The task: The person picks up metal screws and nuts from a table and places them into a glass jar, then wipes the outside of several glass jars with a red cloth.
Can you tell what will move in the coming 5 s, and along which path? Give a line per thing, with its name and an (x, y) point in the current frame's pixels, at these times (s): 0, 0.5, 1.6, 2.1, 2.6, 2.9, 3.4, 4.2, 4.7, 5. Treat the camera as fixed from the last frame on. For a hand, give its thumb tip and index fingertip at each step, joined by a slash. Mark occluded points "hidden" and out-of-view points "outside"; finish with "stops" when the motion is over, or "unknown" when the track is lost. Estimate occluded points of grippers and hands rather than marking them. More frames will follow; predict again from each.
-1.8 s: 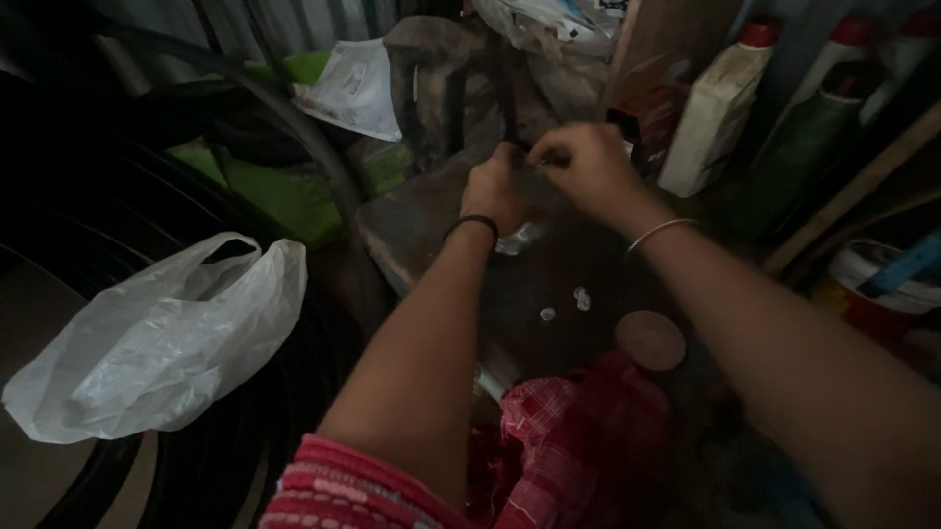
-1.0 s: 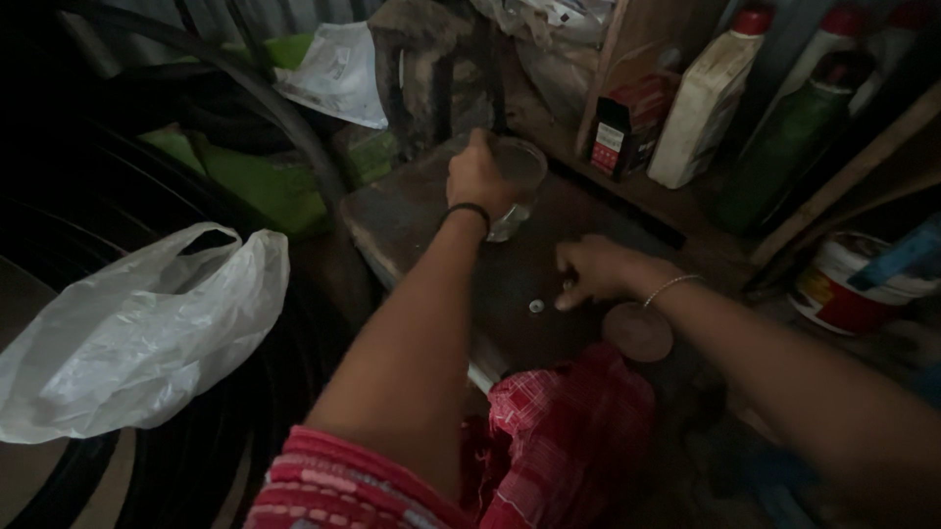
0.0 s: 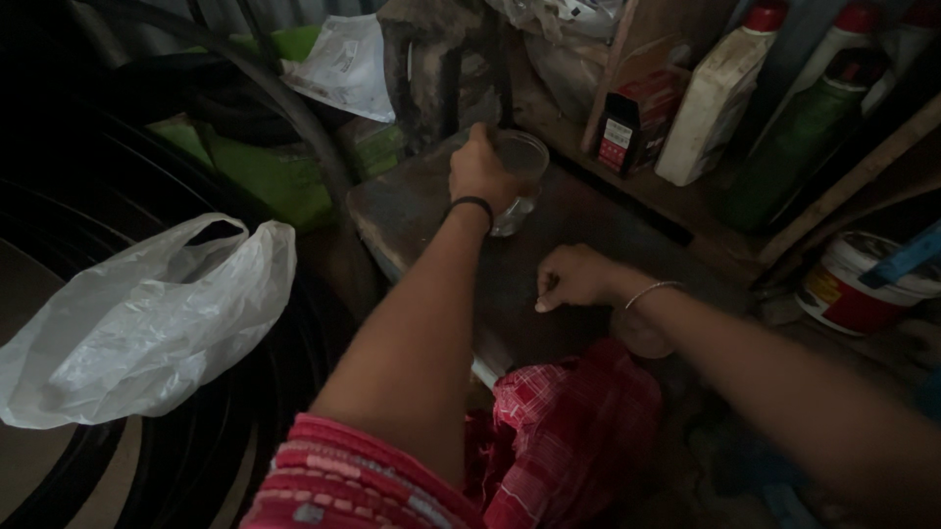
clear glass jar with nuts: (513, 182) (519, 196) (488, 145) (496, 146) (497, 155) (527, 156) (520, 159) (489, 106) (508, 113) (534, 111)
pink jar lid: (643, 335) (643, 335) (644, 307) (554, 124) (534, 140) (565, 152) (567, 154) (497, 63) (536, 102) (572, 101)
red checked cloth: (566, 433) (566, 433) (566, 433) (566, 433) (566, 433) (566, 433) (566, 433) (583, 391) (570, 271) (589, 271)
left hand: (532, 191)/(489, 137) (537, 205)/(517, 145) (509, 133)/(464, 105) (518, 186)/(501, 111) (520, 195)/(512, 114) (543, 201)/(542, 107) (545, 204)/(538, 116) (519, 111)/(466, 26) (560, 158)/(548, 47) (583, 162)/(581, 39)
right hand: (542, 312)/(546, 298) (548, 171)/(550, 160) (611, 307)/(622, 259) (528, 160)/(531, 90) (508, 177)/(515, 97) (556, 96)/(597, 152) (569, 204)/(544, 110) (602, 382)/(575, 331) (559, 100)/(598, 44) (598, 131)/(592, 101)

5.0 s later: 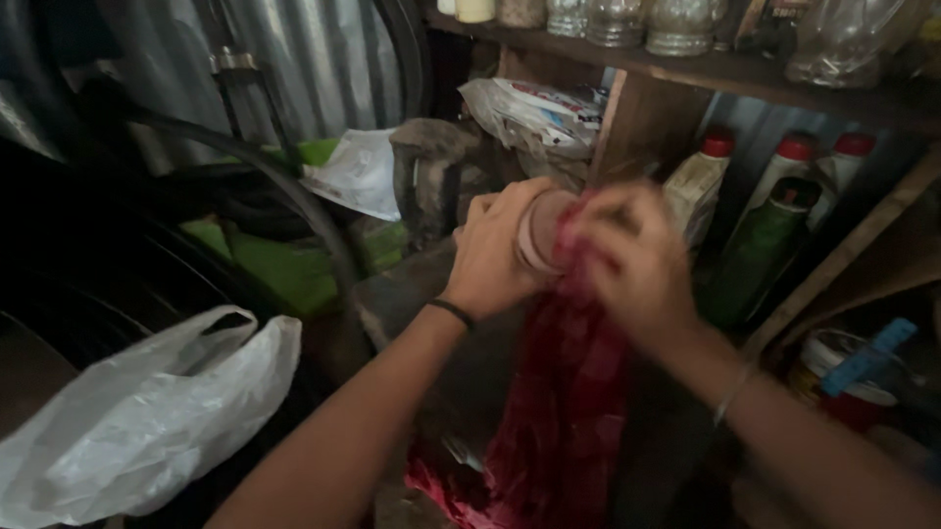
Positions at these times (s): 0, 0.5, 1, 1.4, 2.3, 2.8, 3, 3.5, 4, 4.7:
clear glass jar with nuts: (518, 238) (533, 242) (533, 213) (539, 229) (567, 203) outside outside outside (609, 48) (506, 183)
pink jar lid: (548, 231) (571, 235) (566, 199) (573, 217) (605, 190) outside outside outside (617, 3) (511, 149)
red checked cloth: (562, 382) (595, 386) (576, 391) (589, 384) (597, 356) (595, 278) (589, 279) (575, 290) (562, 301) (593, 303)
left hand: (561, 279)/(553, 187) (567, 281)/(555, 191) (557, 241)/(536, 163) (560, 258)/(551, 178) (577, 247)/(570, 169) (645, 97)/(589, 14) outside outside (570, 84)/(517, 49) (512, 207)/(472, 176)
right hand: (568, 260)/(560, 239) (617, 256)/(591, 233) (578, 282)/(566, 250) (583, 271)/(555, 239) (596, 262)/(570, 236) (611, 252)/(608, 227) (589, 265)/(588, 244) (587, 252)/(599, 225) (578, 268)/(603, 236) (698, 57)/(784, 25)

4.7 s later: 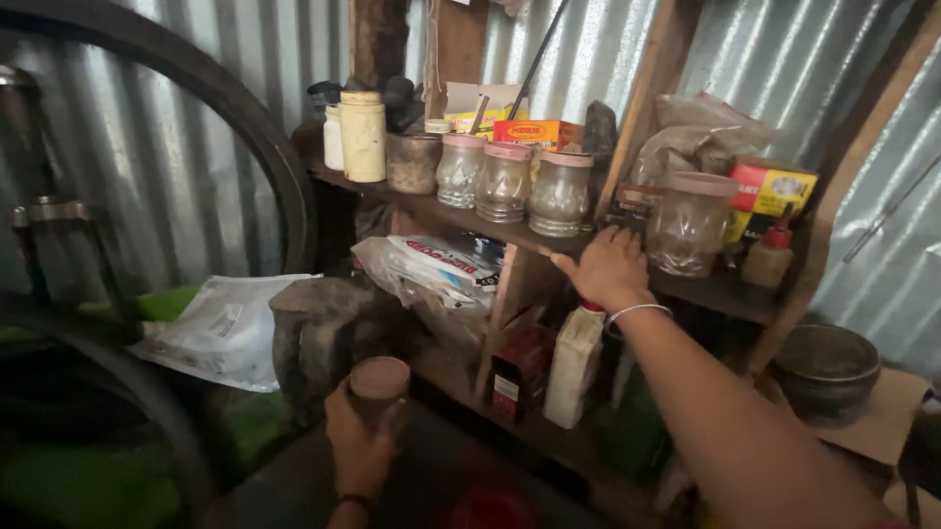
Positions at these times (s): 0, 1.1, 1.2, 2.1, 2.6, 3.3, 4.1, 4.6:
clear glass jar with nuts: (378, 408) (384, 415) (384, 408) (492, 262) (582, 207) (589, 214) stops
pink jar lid: (379, 378) (382, 387) (380, 382) (485, 223) (589, 163) (597, 162) (597, 162) hidden
dusty glass jar: (560, 195) (560, 195) (560, 195) (560, 161) (687, 79) (489, 208) (375, 513) outside
pink jar lid: (568, 159) (568, 159) (568, 159) (571, 117) (708, 5) (495, 152) (370, 488) (361, 516)
small dark and yellow box: (632, 209) (588, 207) (583, 205) (543, 188) (522, 180) (522, 180) (522, 180) hidden
left hand: (398, 403)/(354, 374) (398, 414)/(355, 382) (395, 408)/(352, 379) (507, 259)/(452, 223) (598, 208)/(558, 166) (388, 236)/(412, 231) outside/(356, 451) outside/(340, 470)
right hand: (552, 256)/(613, 230) (554, 220)/(565, 219) (564, 194)/(587, 165) (529, 173)/(604, 96) (636, 112)/outside (463, 241)/(526, 114) outside/(398, 475) outside/(393, 465)

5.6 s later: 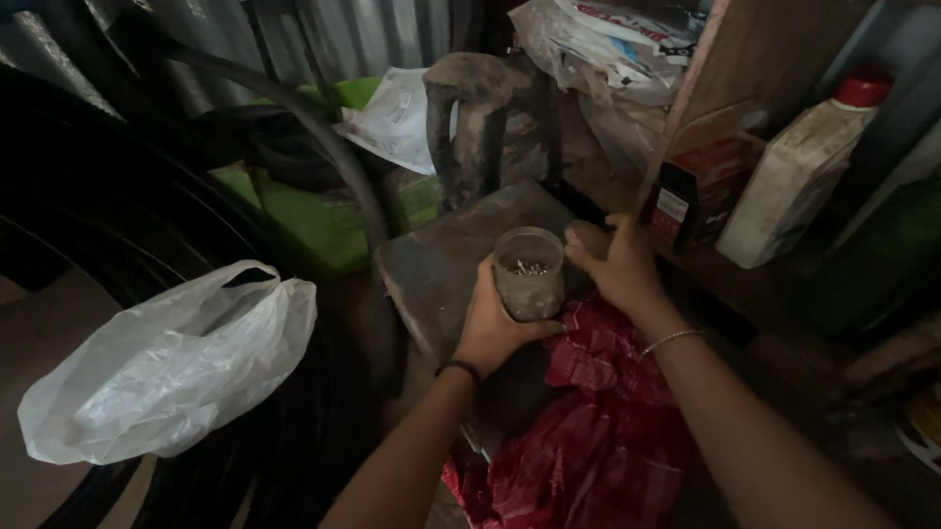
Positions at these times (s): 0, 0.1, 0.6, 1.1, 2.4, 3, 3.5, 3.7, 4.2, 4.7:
red checked cloth: (595, 426) (595, 426) (594, 468) outside outside stops
dusty glass jar: (529, 276) (529, 275) (527, 301) (532, 317) (580, 308) (569, 316) (545, 309) (555, 293) (583, 267) (576, 282)
pink jar lid: (587, 242) (579, 263) (592, 289) stops
bunch of small metal screws: (529, 272) (529, 271) (528, 301) (538, 324) (572, 389) (584, 380) stops
left hand: (560, 327)/(509, 247) (560, 325)/(507, 250) (538, 335)/(505, 259) (532, 364)/(521, 274) (595, 284)/(614, 279) (580, 292)/(598, 285) (548, 285)/(583, 277) (548, 268)/(583, 250) (561, 301)/(551, 228) (530, 293)/(584, 223)
right hand: (571, 249)/(608, 220) (567, 260)/(599, 229) (570, 324)/(599, 282) (551, 424)/(575, 411) (627, 320)/(608, 312) (632, 313)/(615, 314) (631, 312)/(610, 312) (636, 306)/(618, 308) (652, 273)/(632, 273) (646, 290)/(628, 285)

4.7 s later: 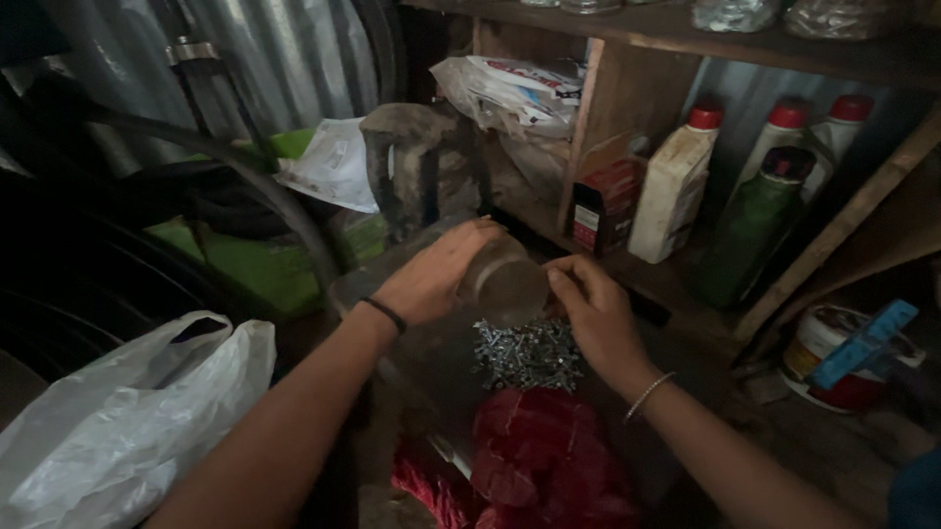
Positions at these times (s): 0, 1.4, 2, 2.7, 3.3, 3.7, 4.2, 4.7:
red checked cloth: (532, 463) (580, 457) (692, 282) outside (722, 13) outside (701, 21) outside
dusty glass jar: (503, 279) (520, 282) (529, 155) outside outside outside outside outside
left hand: (468, 296)/(501, 230) (497, 278)/(537, 240) (493, 152)/(543, 141) outside outside outside outside outside
right hand: (556, 276)/(544, 275) (662, 358)/(616, 367) (759, 146)/(686, 154) unknown

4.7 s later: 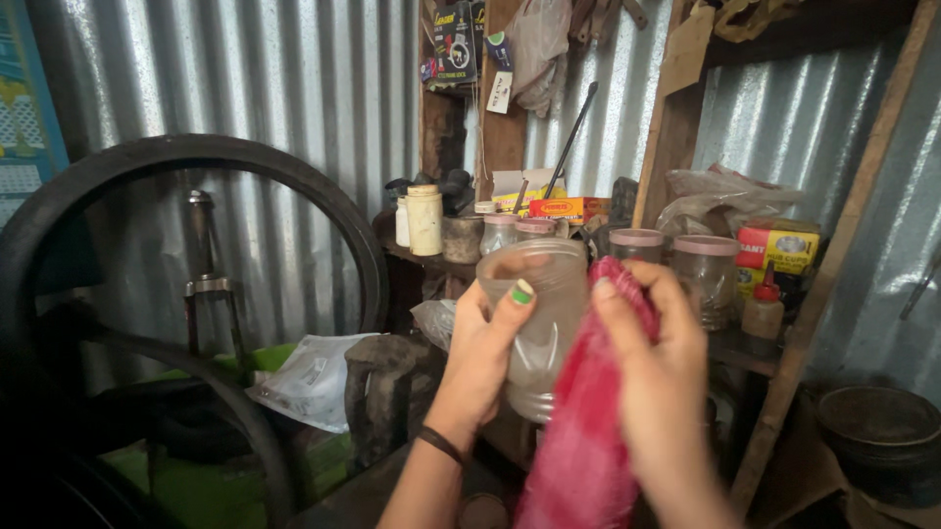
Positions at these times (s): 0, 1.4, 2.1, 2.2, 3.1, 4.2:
red checked cloth: (588, 411) (573, 402) (608, 404) (589, 399) (574, 458) (663, 461)
dusty glass jar: (541, 326) (537, 310) (556, 320) (545, 311) (503, 359) (479, 475)
left hand: (525, 286)/(539, 261) (528, 269)/(545, 260) (529, 281)/(567, 285) (511, 271)/(563, 275) (508, 330)/(491, 304) (476, 490)/(495, 447)
right hand: (604, 289)/(626, 273) (574, 310)/(601, 289) (644, 334)/(665, 331) (597, 368)/(624, 352) (607, 361)/(626, 358) (694, 292)/(722, 278)

